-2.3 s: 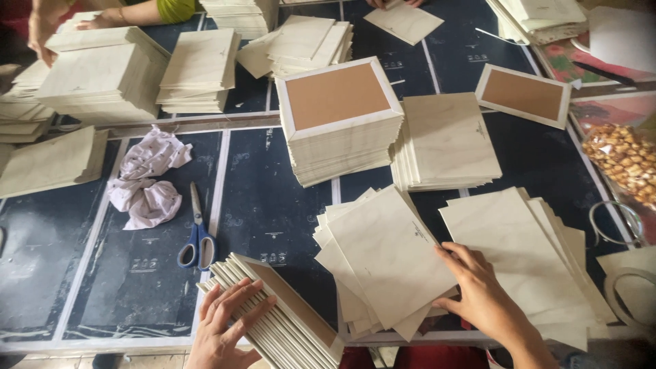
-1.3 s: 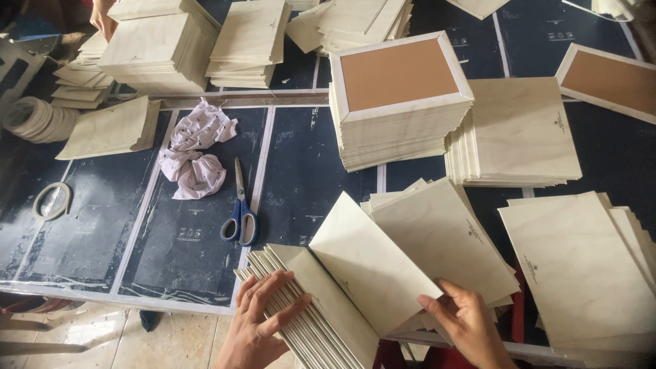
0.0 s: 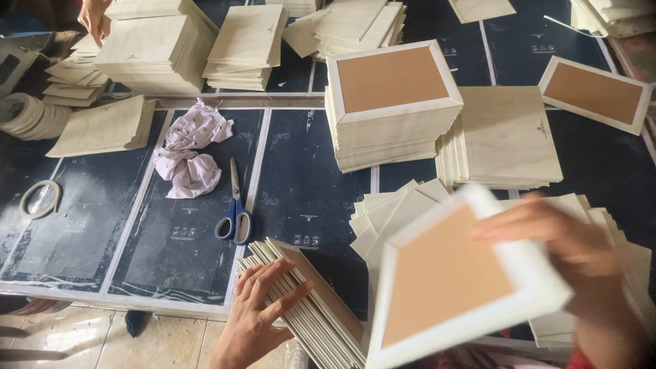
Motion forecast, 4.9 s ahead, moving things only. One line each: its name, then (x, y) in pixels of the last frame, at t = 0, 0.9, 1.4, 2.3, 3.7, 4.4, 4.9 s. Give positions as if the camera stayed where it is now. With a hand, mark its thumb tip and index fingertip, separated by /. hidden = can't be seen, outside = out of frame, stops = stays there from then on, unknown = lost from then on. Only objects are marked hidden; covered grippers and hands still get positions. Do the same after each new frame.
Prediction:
bunch of cream covered boards: (302, 305) (309, 310) (305, 306) (299, 310) (300, 309) (291, 316) (296, 315)
cream marbled board with brown back: hidden (437, 255) (363, 263) (323, 291) hidden hidden hidden
cream marbled board with brown back: hidden hidden (445, 253) (445, 253) (361, 267) (312, 298) hidden
cream marbled board with brown back: hidden hidden hidden hidden (440, 242) (468, 249) (382, 253)
left hand: (296, 322)/(310, 283) (312, 323)/(311, 284) (310, 321)/(309, 284) (308, 321)/(291, 281) (306, 327)/(299, 285) (298, 327)/(293, 290) (305, 323)/(293, 290)
right hand: (523, 258)/(492, 244) (434, 339)/(445, 321) (403, 292)/(403, 280) (343, 304)/(324, 304) (397, 295)/(389, 274) (381, 230)/(381, 201) (416, 280)/(410, 277)

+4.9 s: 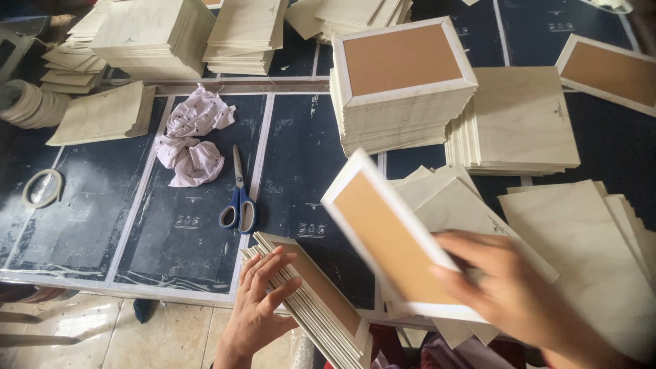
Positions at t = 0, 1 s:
right hand: (433, 270)/(425, 266) (457, 358)/(462, 345)

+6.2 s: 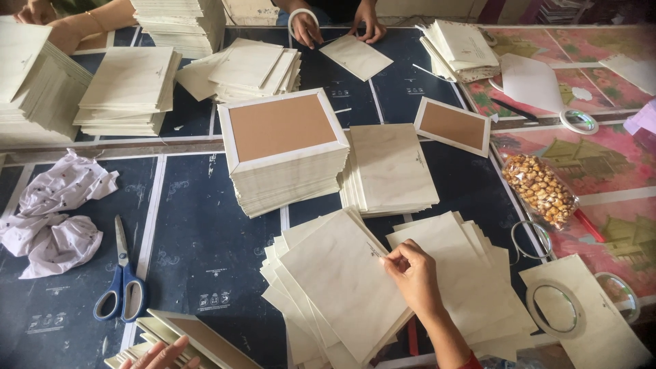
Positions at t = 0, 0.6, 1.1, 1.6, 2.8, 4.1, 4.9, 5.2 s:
bunch of cream covered boards: (179, 346) (179, 347) (184, 352) (185, 366) outside outside outside outside
cream marbled board with brown back: (346, 282) (346, 282) (343, 284) (329, 296) (443, 270) stops
cream marbled board with brown back: hidden hidden hidden hidden (336, 304) (318, 280) outside outside
left hand: (125, 348)/(168, 337) (124, 347)/(168, 334) outside/(201, 352) outside/(191, 356) outside outside outside outside
right hand: (384, 259)/(393, 268) (391, 259)/(391, 266) (365, 282)/(396, 258) (369, 297)/(379, 279) unknown

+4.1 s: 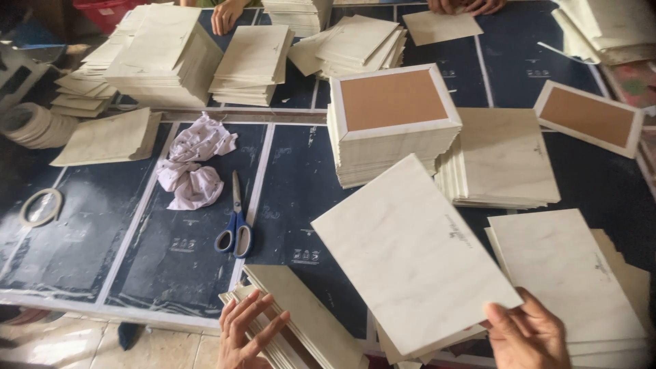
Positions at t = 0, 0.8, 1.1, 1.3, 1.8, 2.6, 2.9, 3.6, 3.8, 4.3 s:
bunch of cream covered boards: (290, 321) (295, 334) (302, 335) (296, 337) (299, 333) (296, 337) (295, 333) (287, 299) (285, 293) (286, 288)
cream marbled board with brown back: (415, 254) (313, 315) (318, 315) (343, 283) (400, 268) (347, 282) (332, 294) hidden hidden hidden
left hand: (286, 351)/(284, 311) (305, 338)/(298, 305) (314, 337)/(303, 304) (297, 334)/(295, 316) (304, 337)/(297, 310) (294, 337)/(288, 321) (292, 336)/(289, 301) (311, 317)/(301, 293) (298, 297)/(301, 293) (302, 291)/(301, 293)
right hand: (489, 308)/(485, 288) (335, 346)/(333, 332) (352, 330)/(346, 318) (385, 298)/(380, 291) (416, 338)/(412, 300) (399, 306)/(390, 307) (374, 346)/(371, 340) (398, 250)/(395, 234) (397, 248)/(393, 230) (393, 248)/(392, 227)

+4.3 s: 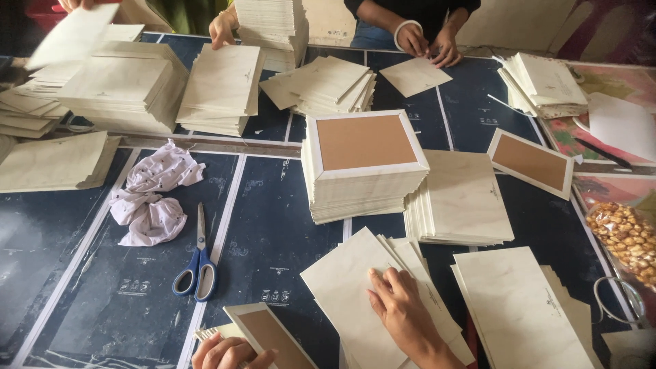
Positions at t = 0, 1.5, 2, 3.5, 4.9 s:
right hand: (369, 293)/(367, 271) (395, 272)/(387, 267) (385, 264)/(395, 268) stops

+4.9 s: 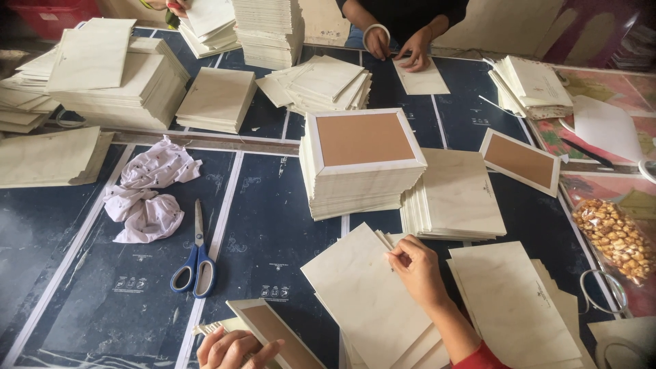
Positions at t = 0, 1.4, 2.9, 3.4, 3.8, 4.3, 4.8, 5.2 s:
right hand: (388, 254)/(398, 265) (372, 262)/(397, 264) stops

